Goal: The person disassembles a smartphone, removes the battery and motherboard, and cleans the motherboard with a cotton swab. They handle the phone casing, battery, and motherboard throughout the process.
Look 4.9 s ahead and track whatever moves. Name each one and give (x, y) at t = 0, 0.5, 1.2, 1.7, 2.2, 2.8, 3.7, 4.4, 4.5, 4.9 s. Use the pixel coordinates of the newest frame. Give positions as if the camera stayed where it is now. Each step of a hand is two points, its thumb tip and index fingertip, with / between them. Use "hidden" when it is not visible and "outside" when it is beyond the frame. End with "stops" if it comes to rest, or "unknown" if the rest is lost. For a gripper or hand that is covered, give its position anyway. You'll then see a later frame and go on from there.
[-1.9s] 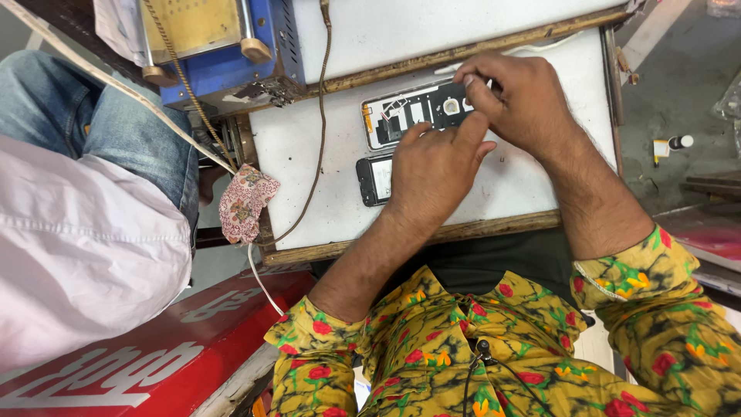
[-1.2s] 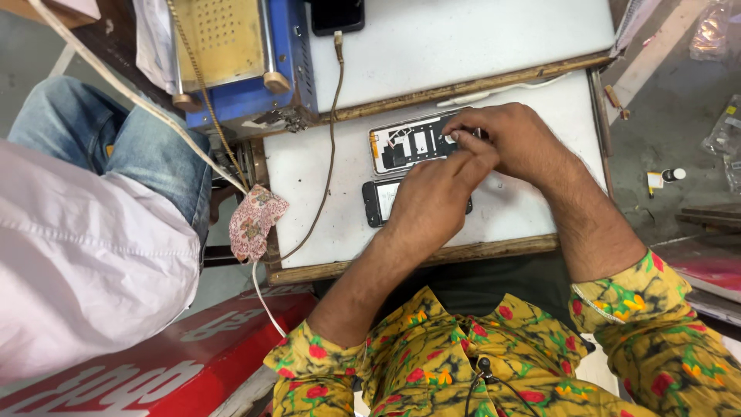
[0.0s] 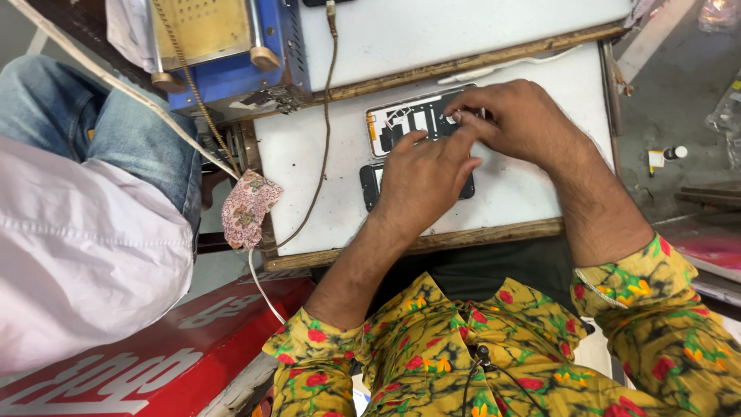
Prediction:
red precision screwdriver: hidden (452, 158) (391, 137) (394, 163) (441, 183) hidden hidden hidden hidden hidden
left hand: (476, 165)/(468, 137) (466, 163)/(451, 133) (400, 140)/(377, 122) (406, 160)/(376, 132) (455, 184)/(443, 154) (457, 191)/(444, 182) (457, 186)/(462, 175) (462, 187)/(444, 175) (454, 184)/(459, 171) (467, 181)/(452, 165)
right hand: (461, 125)/(453, 109) (467, 122)/(456, 112) (442, 142)/(442, 121) (449, 117)/(440, 110) (473, 100)/(463, 106) (461, 114)/(451, 108) (454, 121)/(445, 111) (453, 125)/(443, 114) (451, 128)/(442, 117) (452, 130)/(441, 121)

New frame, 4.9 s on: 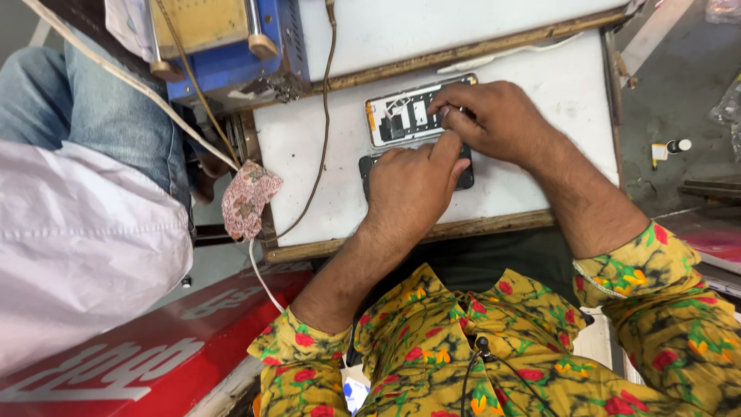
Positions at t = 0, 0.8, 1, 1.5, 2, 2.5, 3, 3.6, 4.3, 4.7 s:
red precision screwdriver: hidden hidden hidden (393, 138) (398, 158) (426, 187) hidden hidden hidden hidden
left hand: (462, 169)/(446, 153) (453, 172)/(446, 151) (458, 178)/(449, 160) (408, 135)/(387, 119) (415, 155)/(385, 134) (447, 187)/(432, 160) (464, 190)/(457, 172) (451, 187)/(440, 165) (437, 192)/(453, 180) (457, 191)/(451, 165)
right hand: (447, 117)/(436, 108) (444, 123)/(437, 112) (447, 124)/(438, 113) (440, 135)/(433, 117) (432, 118)/(446, 109) (454, 89)/(451, 82) (475, 73)/(464, 70) (466, 77)/(454, 73) (472, 80)/(461, 77) (469, 79)/(460, 76)

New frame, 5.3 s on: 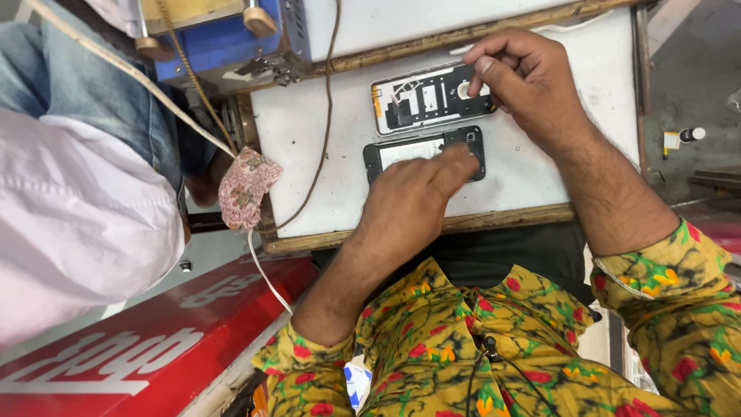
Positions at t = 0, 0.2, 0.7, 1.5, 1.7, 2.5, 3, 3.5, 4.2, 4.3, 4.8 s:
red precision screwdriver: hidden (445, 167) (406, 149) (440, 164) (460, 168) hidden hidden hidden hidden hidden hidden
left hand: (447, 182)/(469, 162) (455, 174)/(446, 150) (425, 147)/(406, 124) (463, 171)/(441, 132) (476, 178)/(464, 138) (498, 170)/(496, 150) (483, 182)/(507, 160) (496, 166)/(501, 141) (498, 168)/(494, 145) (497, 162)/(478, 140) (502, 159)/(485, 136)
right hand: (481, 64)/(467, 58) (472, 69)/(464, 67) (460, 100)/(439, 93) (448, 89)/(453, 77) (458, 76)/(455, 63) (477, 58)/(465, 50) (474, 59)/(462, 55) (479, 59)/(463, 50) (477, 62)/(462, 54) (475, 64)/(461, 53) (473, 68)/(461, 57)

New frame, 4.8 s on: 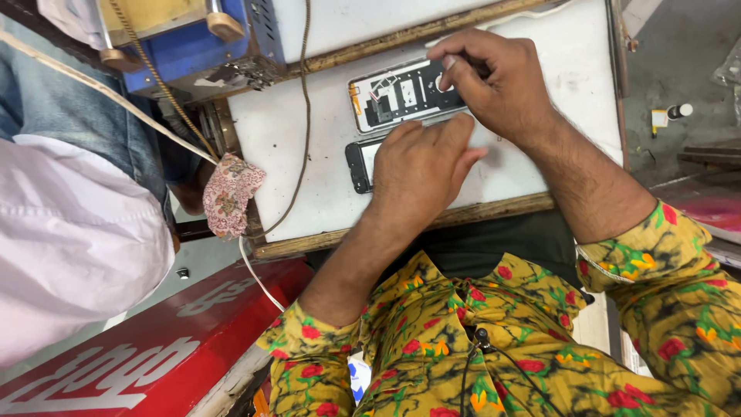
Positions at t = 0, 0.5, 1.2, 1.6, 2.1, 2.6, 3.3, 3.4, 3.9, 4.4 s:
red precision screwdriver: hidden hidden (363, 111) (355, 117) (347, 122) (295, 157) stops
left hand: (485, 151)/(467, 129) (475, 158)/(465, 129) (379, 105)/(342, 86) (374, 112)/(334, 95) (368, 112)/(326, 94) (303, 157)/(290, 158) (327, 172)/(326, 162) (365, 181)/(354, 165) (334, 182)/(331, 167) (368, 182)/(355, 165)
right hand: (452, 62)/(439, 52) (445, 67)/(433, 57) (426, 106)/(420, 86) (424, 104)/(431, 91) (469, 56)/(453, 69) (495, 39)/(482, 49) (545, 18)/(506, 61) (553, 16)/(516, 69) (527, 27)/(506, 67) (528, 25)/(506, 72)

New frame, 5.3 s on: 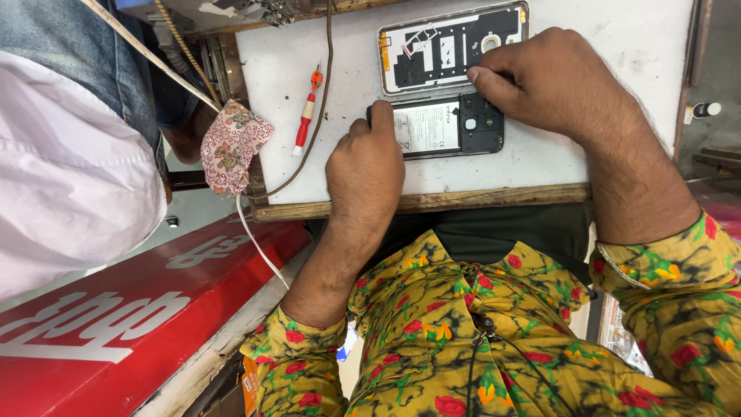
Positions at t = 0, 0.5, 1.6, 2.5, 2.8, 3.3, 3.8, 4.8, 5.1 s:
small black plastic speaker cover: (372, 116) (368, 143) (385, 147) (391, 147) (354, 140) (385, 94) stops
small green circuit board: hidden hidden (393, 144) (405, 152) (411, 147) (419, 156) (422, 155) (418, 139) (416, 141)
left hand: (383, 133)/(378, 116) (364, 145)/(362, 124) (395, 156)/(385, 135) (396, 156)/(385, 135) (365, 150)/(347, 125) (388, 105)/(384, 69) (412, 156)/(408, 113) (403, 155)/(401, 136) (398, 155)/(399, 137)
right hand: (475, 77)/(488, 78) (477, 79)/(488, 79) (418, 163)/(401, 131) (418, 160)/(420, 142) (421, 155)/(421, 138) (431, 149)/(416, 140) (433, 150)/(427, 144) (440, 133)/(423, 115) (442, 130)/(421, 117)

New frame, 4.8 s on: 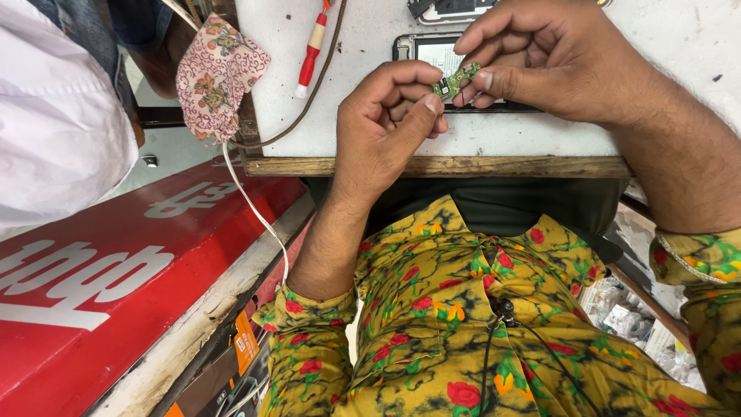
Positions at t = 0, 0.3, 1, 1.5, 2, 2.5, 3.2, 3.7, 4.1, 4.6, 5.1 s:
small green circuit board: (456, 81) (454, 83) (452, 82) (449, 86) (452, 91) (456, 93) (401, 81) (403, 92) (400, 91) (398, 97) (403, 93)
left hand: (435, 100)/(436, 76) (429, 101)/(432, 76) (427, 100)/(433, 74) (431, 105)/(424, 75) (434, 112)/(429, 93) (439, 111)/(443, 90) (397, 103)/(387, 105) (402, 101)/(394, 72) (406, 109)/(394, 71) (403, 111)/(390, 78) (405, 107)/(397, 71)
right hand: (484, 76)/(466, 50) (489, 71)/(463, 51) (489, 77)/(459, 57) (479, 90)/(464, 70) (483, 84)/(467, 74) (482, 86)/(471, 82) outside/(608, 12) outside/(631, 24) outside/(641, 35) outside/(651, 35) outside/(649, 28)

